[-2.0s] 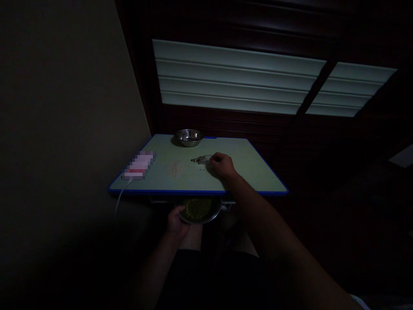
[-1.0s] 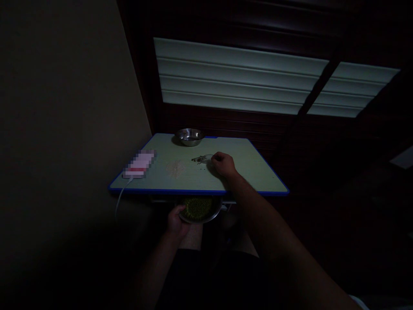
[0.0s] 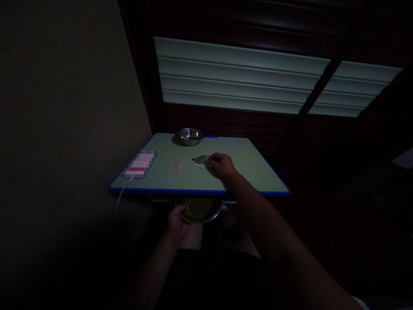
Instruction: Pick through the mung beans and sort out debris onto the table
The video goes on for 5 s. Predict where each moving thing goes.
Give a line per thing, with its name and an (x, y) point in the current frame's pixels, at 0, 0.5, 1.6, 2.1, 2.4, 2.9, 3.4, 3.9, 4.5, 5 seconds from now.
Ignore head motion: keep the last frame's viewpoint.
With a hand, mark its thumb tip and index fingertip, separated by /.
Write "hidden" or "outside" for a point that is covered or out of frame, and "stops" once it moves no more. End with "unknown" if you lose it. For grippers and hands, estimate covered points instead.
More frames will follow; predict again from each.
clear plastic scraper: (204, 160) (204, 160) (200, 169) (211, 168) (204, 173) (191, 183) (192, 169) (212, 154) (207, 155) (205, 158)
right hand: (209, 161)/(207, 161) (209, 161)/(207, 161) (206, 170)/(206, 169) (217, 172)/(215, 167) (210, 177)/(209, 171) (199, 186)/(196, 180) (203, 170)/(203, 167) (218, 158)/(215, 154) (211, 155)/(209, 153) (211, 158)/(208, 157)

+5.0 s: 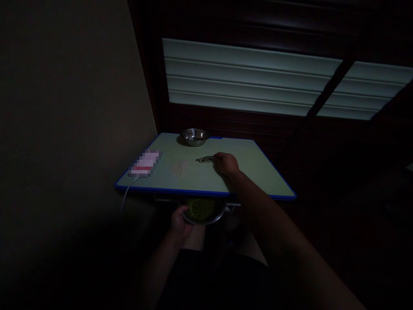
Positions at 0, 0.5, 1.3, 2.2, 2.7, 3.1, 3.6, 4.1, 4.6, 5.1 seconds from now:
clear plastic scraper: (209, 158) (210, 161) (220, 164) (219, 160) (217, 163) (218, 162) (218, 162) (218, 163) (215, 164) (212, 165)
right hand: (216, 159)/(212, 158) (216, 165)/(213, 163) (224, 165)/(223, 165) (225, 164)/(222, 161) (223, 165)/(220, 164) (224, 165)/(221, 164) (223, 165)/(221, 164) (223, 165)/(220, 165) (221, 166)/(218, 166) (218, 166)/(215, 166)

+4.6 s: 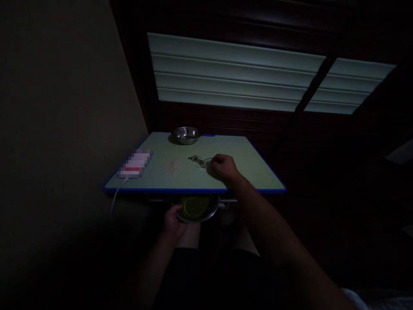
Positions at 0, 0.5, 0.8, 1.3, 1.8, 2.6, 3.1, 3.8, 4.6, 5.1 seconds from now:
clear plastic scraper: (208, 162) (204, 162) (202, 162) (197, 170) (191, 176) (188, 182) (183, 182) (212, 155) (206, 159) (211, 159)
right hand: (213, 164)/(210, 163) (210, 164)/(208, 163) (207, 163)/(205, 163) (202, 172)/(201, 165) (198, 179)/(199, 173) (196, 183)/(198, 179) (191, 182)/(193, 177) (215, 158)/(216, 156) (211, 161)/(209, 161) (216, 161)/(213, 161)

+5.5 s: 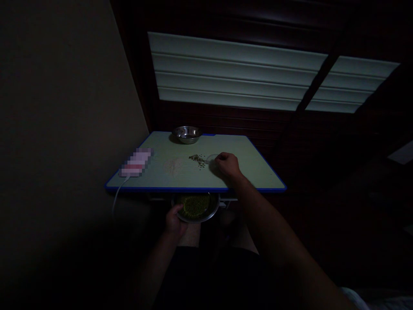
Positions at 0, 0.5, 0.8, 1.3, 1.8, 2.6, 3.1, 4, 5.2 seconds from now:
clear plastic scraper: (212, 158) (212, 160) (212, 161) (210, 162) (210, 162) (212, 160) (213, 161) (210, 161) (204, 164)
right hand: (217, 161)/(215, 161) (217, 160)/(215, 162) (218, 161)/(215, 162) (215, 164)/(214, 166) (215, 163)/(214, 165) (216, 161)/(215, 163) (217, 162)/(215, 164) (214, 162)/(213, 164) (209, 165)/(208, 166)

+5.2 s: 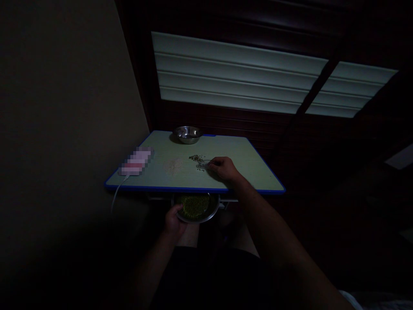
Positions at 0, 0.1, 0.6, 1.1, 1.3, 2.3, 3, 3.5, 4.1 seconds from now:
clear plastic scraper: (204, 164) (203, 165) (209, 161) (207, 161) (207, 161) (207, 160) (207, 162) (202, 165) (197, 170)

